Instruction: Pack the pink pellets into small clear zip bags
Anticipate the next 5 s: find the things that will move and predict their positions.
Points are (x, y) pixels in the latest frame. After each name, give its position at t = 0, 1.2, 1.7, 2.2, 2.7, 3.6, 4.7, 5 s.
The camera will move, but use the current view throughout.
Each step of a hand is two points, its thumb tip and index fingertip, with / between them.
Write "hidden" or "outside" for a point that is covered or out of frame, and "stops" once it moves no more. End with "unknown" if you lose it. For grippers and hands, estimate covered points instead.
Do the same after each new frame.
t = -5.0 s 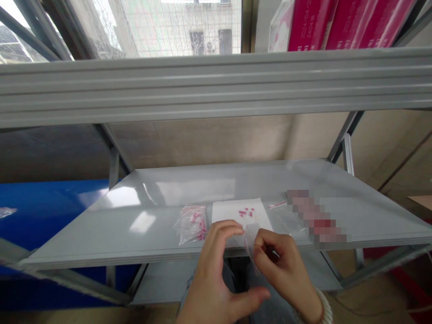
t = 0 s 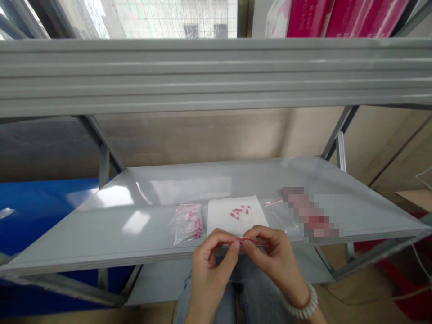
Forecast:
small clear zip bag with red seal: (239, 248) (247, 251) (269, 251) (287, 206) (283, 216) stops
small clear zip bag with red seal: hidden hidden hidden hidden hidden (183, 215) (248, 251) (247, 264)
left hand: (238, 242)/(240, 248) (239, 244)/(239, 256) (251, 239)/(251, 252) (271, 195)/(273, 196) (224, 201)/(227, 194) (173, 216)/(176, 210) (255, 255)/(243, 278) (248, 252)/(245, 281)
right hand: (241, 242)/(240, 247) (247, 246)/(250, 249) (270, 241)/(273, 241) (287, 187)/(282, 187) (279, 188)/(268, 187) (220, 225)/(208, 208) (241, 273)/(251, 267) (245, 269)/(252, 272)

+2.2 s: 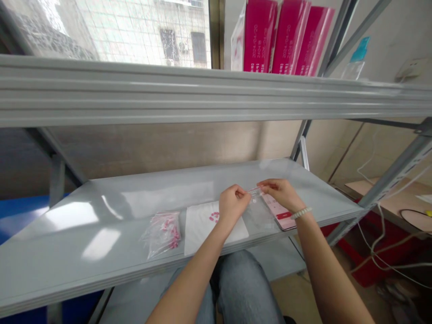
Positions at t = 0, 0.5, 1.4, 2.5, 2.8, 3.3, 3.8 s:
small clear zip bag with red seal: (257, 205) (255, 214) stops
small clear zip bag with red seal: hidden hidden (158, 227) (224, 252) (223, 264) (221, 259) (226, 264)
left hand: (247, 196)/(249, 198) (202, 207)/(205, 199) (147, 229)/(151, 222) (230, 254)/(220, 279) (224, 253)/(222, 281) (213, 271)/(209, 291) (236, 288)/(226, 230)
right hand: (261, 188)/(257, 189) (254, 190)/(245, 189) (199, 231)/(186, 215) (216, 274)/(228, 267) (220, 269)/(228, 271) (229, 260)/(239, 271) (231, 261)/(242, 271)

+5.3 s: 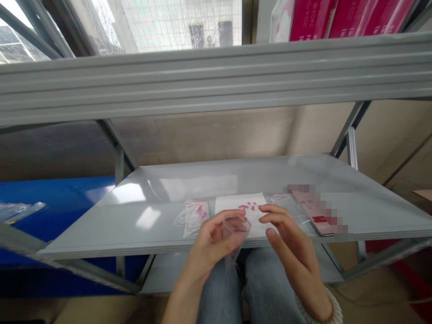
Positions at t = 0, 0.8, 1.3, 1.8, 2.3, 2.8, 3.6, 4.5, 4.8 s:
small clear zip bag with red seal: (234, 238) (229, 201) (230, 201) (230, 200) (223, 226) (230, 233) (239, 233) (250, 241) (252, 243)
left hand: (243, 235)/(244, 214) (230, 210)/(238, 197) (229, 211)/(238, 199) (227, 207)/(238, 197) (231, 225)/(225, 210) (237, 231)/(231, 216) (238, 232)/(237, 219) (244, 235)/(249, 242) (245, 233)/(249, 242)
right hand: (269, 230)/(260, 224) (252, 224)/(242, 219) (251, 226)/(241, 220) (256, 227)/(241, 218) (247, 229)/(242, 227) (250, 233)/(240, 224) (249, 231)/(245, 228) (252, 237)/(252, 240) (256, 237)/(259, 242)

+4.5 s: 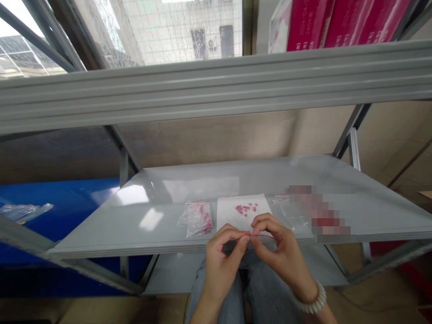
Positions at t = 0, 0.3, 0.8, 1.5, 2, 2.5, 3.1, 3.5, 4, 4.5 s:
small clear zip bag with red seal: (252, 241) (254, 243) (290, 216) (285, 209) stops
small clear zip bag with red seal: hidden hidden hidden (199, 219) (194, 221) (203, 229) (230, 246) (241, 266) (243, 269) (250, 272)
left hand: (246, 236)/(251, 242) (247, 234)/(251, 242) (277, 201)/(279, 205) (249, 198)/(253, 196) (180, 224)/(179, 225) (191, 225)/(188, 228) (207, 241)/(203, 237) (247, 259)/(240, 287) (241, 275)/(238, 295) (264, 308)/(251, 245)
right hand: (254, 237)/(254, 240) (258, 237)/(261, 242) (297, 200)/(298, 205) (299, 184)/(286, 182) (209, 240)/(189, 231) (226, 222)/(225, 210) (240, 251)/(246, 258) (235, 285)/(246, 281) (246, 276)/(255, 288) (257, 272)/(262, 285)

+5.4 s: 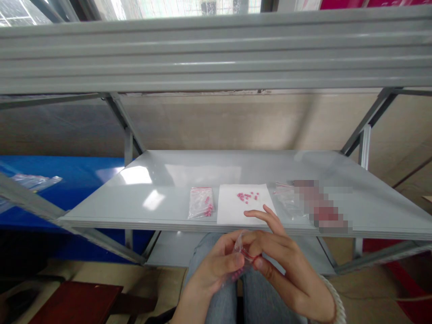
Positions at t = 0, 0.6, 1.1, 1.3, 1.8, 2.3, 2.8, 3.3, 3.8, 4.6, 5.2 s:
small clear zip bag with red seal: (238, 259) (224, 208) (226, 186) (227, 187) (231, 189) (224, 187) (240, 224) (245, 230) (245, 237) (247, 240) (278, 235)
left hand: (244, 262)/(254, 251) (233, 222)/(234, 198) (225, 194)/(233, 183) (227, 195)/(235, 185) (227, 196)/(238, 187) (228, 194)/(231, 177) (249, 224)/(239, 206) (239, 227)/(240, 223) (238, 229)/(234, 239) (241, 231)/(236, 243) (264, 220)/(258, 232)
right hand: (256, 257)/(251, 267) (268, 227)/(256, 218) (248, 221)/(238, 211) (247, 220)/(238, 209) (246, 220)/(237, 212) (250, 219)/(241, 211) (258, 217)/(253, 206) (251, 224)/(252, 231) (247, 233)/(246, 237) (249, 233)/(249, 239) (285, 222)/(283, 226)

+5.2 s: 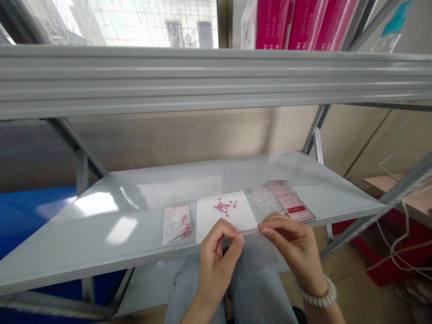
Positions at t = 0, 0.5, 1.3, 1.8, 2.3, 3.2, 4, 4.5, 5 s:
small clear zip bag with red seal: (253, 245) (267, 198) (263, 197) (260, 202) stops
small clear zip bag with red seal: (178, 224) (178, 224) (178, 224) (178, 224) (178, 224) (178, 224) (203, 208) (203, 223) (207, 232)
left hand: (240, 231)/(237, 245) (269, 216)/(258, 189) (274, 215)/(275, 212) (265, 214)/(266, 194) (179, 255)/(177, 245) (167, 227)/(166, 231) (192, 204)/(187, 198) (190, 213)/(180, 202) (210, 228)/(203, 246)
right hand: (260, 229)/(259, 233) (269, 176)/(266, 178) (271, 185)/(267, 187) (287, 205)/(304, 201) (282, 199)/(296, 200) (198, 246)/(184, 224) (217, 209)/(217, 210) (216, 221)/(219, 226) (200, 242)/(212, 245)

